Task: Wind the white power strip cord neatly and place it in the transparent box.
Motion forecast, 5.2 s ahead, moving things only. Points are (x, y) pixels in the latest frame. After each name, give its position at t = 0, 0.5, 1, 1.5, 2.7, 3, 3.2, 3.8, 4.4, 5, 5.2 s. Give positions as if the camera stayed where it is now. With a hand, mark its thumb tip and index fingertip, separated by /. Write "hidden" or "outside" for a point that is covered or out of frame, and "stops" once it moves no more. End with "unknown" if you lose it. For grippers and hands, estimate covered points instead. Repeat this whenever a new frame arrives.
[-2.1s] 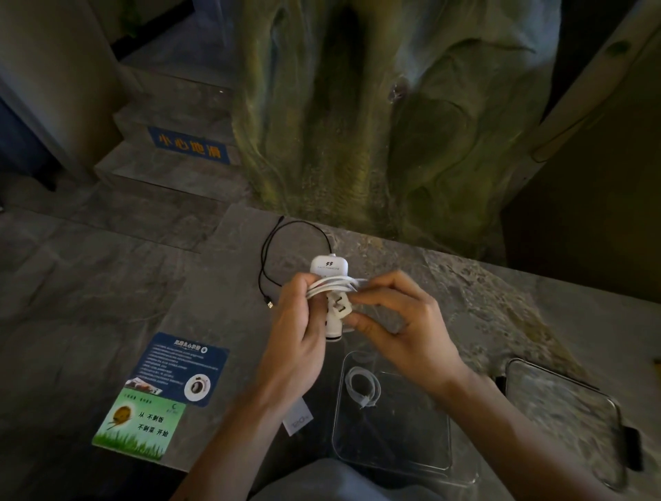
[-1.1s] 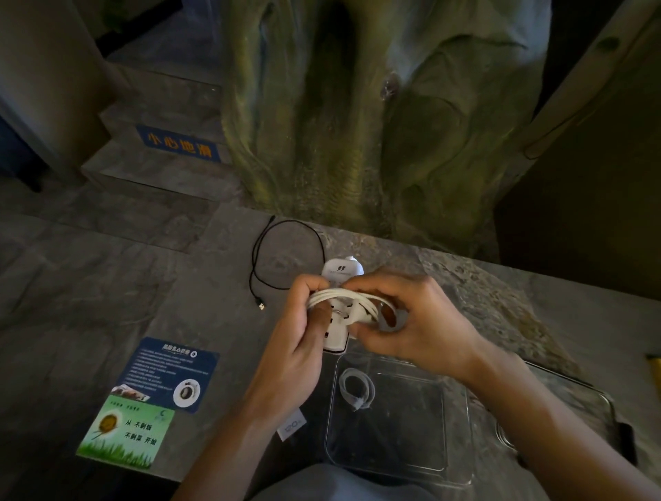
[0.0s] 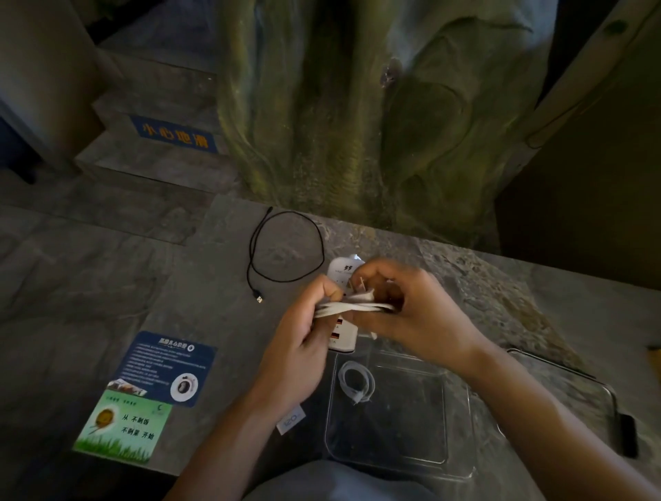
white power strip with cord: (343, 306) (347, 321) (348, 338) (313, 320) (358, 318) (378, 355) (393, 369) (420, 395) (423, 393) (419, 386) (413, 381)
left hand: (336, 309)/(343, 322) (345, 321)/(357, 323) (337, 330)/(356, 325) (302, 320)/(318, 304) (354, 332)/(356, 294) (377, 359)/(381, 332) (388, 371)/(396, 347) (431, 401)/(424, 392) (426, 388)/(426, 379) (411, 385)/(419, 370) (395, 387)/(405, 367)
right hand: (347, 318)/(348, 289) (368, 327)/(357, 313) (399, 280)/(386, 287) (440, 249)/(414, 250) (390, 309)/(380, 305) (401, 363)/(392, 363) (422, 376)/(406, 377) (422, 414)/(426, 408) (408, 403)/(407, 397) (403, 392)/(398, 397) (406, 382)/(396, 388)

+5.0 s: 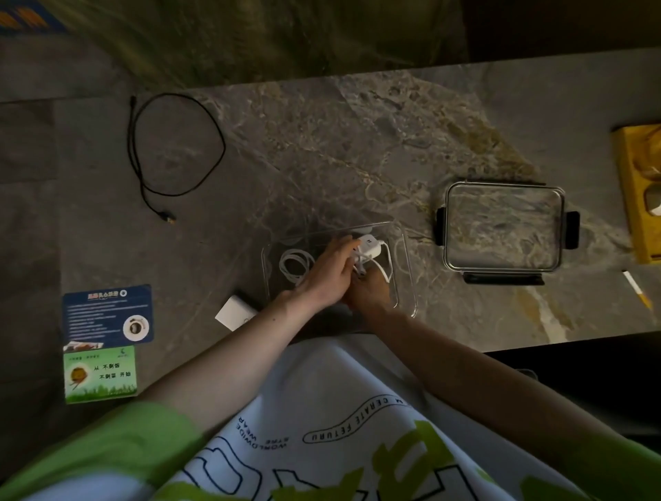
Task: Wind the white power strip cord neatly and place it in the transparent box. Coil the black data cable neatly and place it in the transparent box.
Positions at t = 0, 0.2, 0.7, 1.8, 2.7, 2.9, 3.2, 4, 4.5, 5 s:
white power strip with cord: (362, 254) (354, 251) (350, 251) (345, 255) (350, 260) stops
black data cable: (175, 147) (175, 147) (175, 147) (175, 147) (175, 147) (175, 147) (175, 147) (190, 158) (254, 168) (248, 187)
left hand: (348, 259)/(356, 241) (332, 266)/(340, 243) (325, 271)/(335, 246) (333, 265)/(327, 234) (191, 237)/(166, 211) (183, 229)/(164, 197) (180, 213)/(169, 184) (126, 199)/(139, 208) (138, 224)/(152, 249) (162, 230)/(184, 166)
right hand: (345, 265)/(343, 271) (344, 257)/(340, 264) (339, 279)/(335, 274) (371, 264)/(369, 256) (234, 236)/(225, 195) (212, 218)/(199, 180) (209, 201)/(197, 168) (215, 130)/(223, 137) (318, 110)/(313, 116) (290, 187)/(284, 195)

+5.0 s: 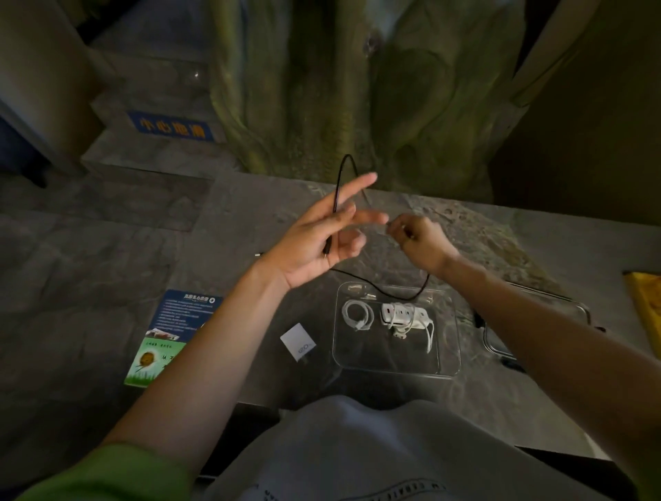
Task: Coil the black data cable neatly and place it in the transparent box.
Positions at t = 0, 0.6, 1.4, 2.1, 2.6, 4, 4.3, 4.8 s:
black data cable: (362, 227) (339, 246) (353, 211) (384, 238) (376, 228) (382, 209) (374, 196) (384, 231)
left hand: (358, 207)/(377, 182) (339, 192)/(348, 183) (351, 162)/(385, 148) (408, 239)/(421, 248) (406, 222)/(430, 236) (410, 193)/(446, 199) (400, 184)/(410, 166) (407, 230)/(413, 253)
right hand: (393, 230)/(385, 236) (383, 264)/(373, 259) (378, 247)/(365, 251) (405, 224)/(411, 215) (417, 190)/(412, 186) (409, 200)/(401, 209) (378, 251)/(379, 252) (418, 226)/(420, 226)

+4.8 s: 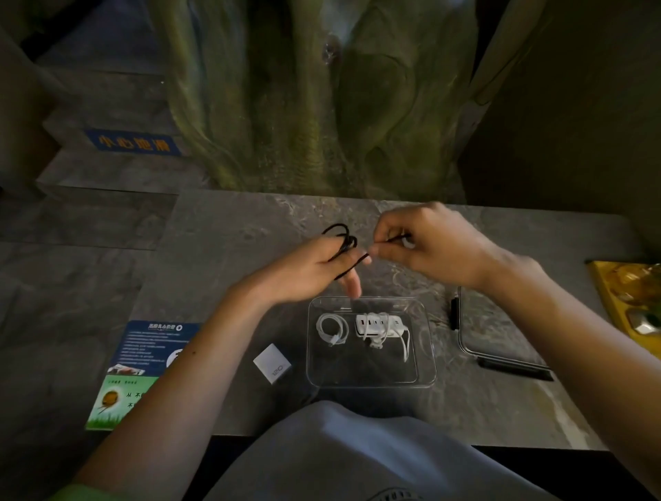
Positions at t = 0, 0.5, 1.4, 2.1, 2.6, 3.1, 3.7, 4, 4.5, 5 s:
black data cable: (344, 248) (344, 256) (340, 283) (352, 276) (354, 287) (345, 283) (353, 295) (360, 298) (372, 289) (366, 290)
left hand: (362, 249)/(370, 272) (345, 227)/(340, 249) (329, 254)/(330, 277) (339, 253)/(358, 267) (342, 256)/(355, 279) (331, 254)/(338, 280) (341, 267)/(353, 273) (324, 276)/(336, 277) (374, 305)/(367, 286) (371, 299)/(349, 284)
right hand: (370, 247)/(374, 244) (366, 223)/(360, 220) (366, 265)/(350, 270) (355, 289)/(356, 260) (367, 281)/(369, 273) (376, 306)/(375, 301) (371, 286)/(362, 280) (377, 289)/(371, 287) (382, 280)/(378, 274) (376, 283)/(372, 277)

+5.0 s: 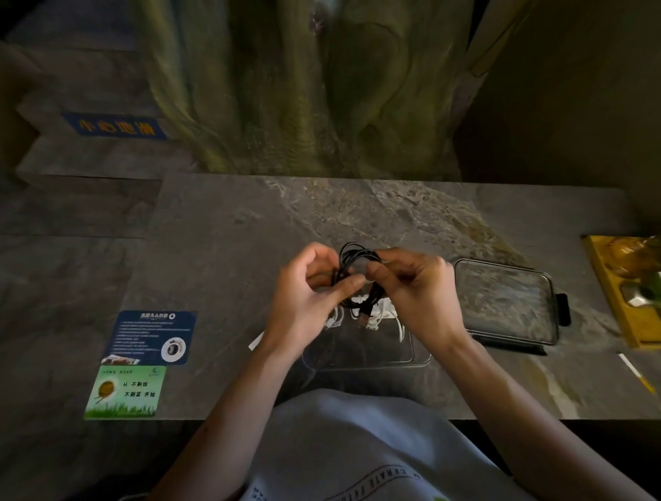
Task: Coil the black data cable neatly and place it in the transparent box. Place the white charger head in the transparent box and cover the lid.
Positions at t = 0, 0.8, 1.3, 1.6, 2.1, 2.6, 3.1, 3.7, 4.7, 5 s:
black data cable: (358, 273) (354, 289) (363, 299) (362, 324) (348, 343) (348, 350) (342, 353) (336, 353) stops
white charger head: (256, 341) (256, 341) (256, 341) (256, 341) (256, 341) (256, 341) (256, 341) (256, 341) (270, 346) (264, 330)
left hand: (363, 282)/(340, 267) (328, 305)/(337, 300) (326, 301)/(332, 296) (334, 318)/(341, 314) (337, 341)/(334, 330) (323, 345)/(331, 329) (325, 344)/(332, 339) (327, 318)/(337, 312) (287, 367)/(266, 342) (280, 347)/(265, 319)
right hand: (369, 265)/(364, 259) (368, 276)/(364, 273) (374, 292)/(374, 290) (369, 323)/(371, 318) (359, 343)/(353, 333) (355, 351)/(356, 347) (352, 356)/(352, 348) (356, 347)/(350, 336) (293, 364)/(284, 311) (289, 358)/(278, 310)

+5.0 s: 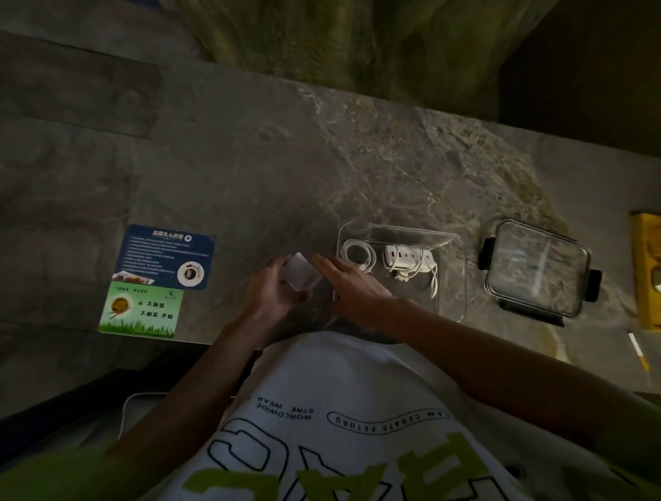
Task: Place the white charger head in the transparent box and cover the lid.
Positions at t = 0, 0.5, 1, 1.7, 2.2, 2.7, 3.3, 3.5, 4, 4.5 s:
white charger head: (301, 273) (394, 250) (415, 286) (396, 300) (395, 306) (398, 307) stops
left hand: (311, 289)/(295, 257) (391, 279)/(392, 236) (390, 285)/(396, 245) (338, 278)/(334, 254) (337, 276)/(335, 254) (335, 275)/(332, 252) (452, 252)/(441, 208) (492, 263)/(477, 219) (519, 267)/(506, 227) (498, 259)/(485, 251)
right hand: (321, 302)/(313, 250) (386, 262)/(398, 243) (410, 305)/(422, 278) (411, 305)/(404, 283) (409, 306)/(402, 292) (407, 301)/(398, 279) (484, 276)/(503, 242) (514, 279)/(538, 242) (566, 283)/(599, 255) (594, 275)/(586, 280)

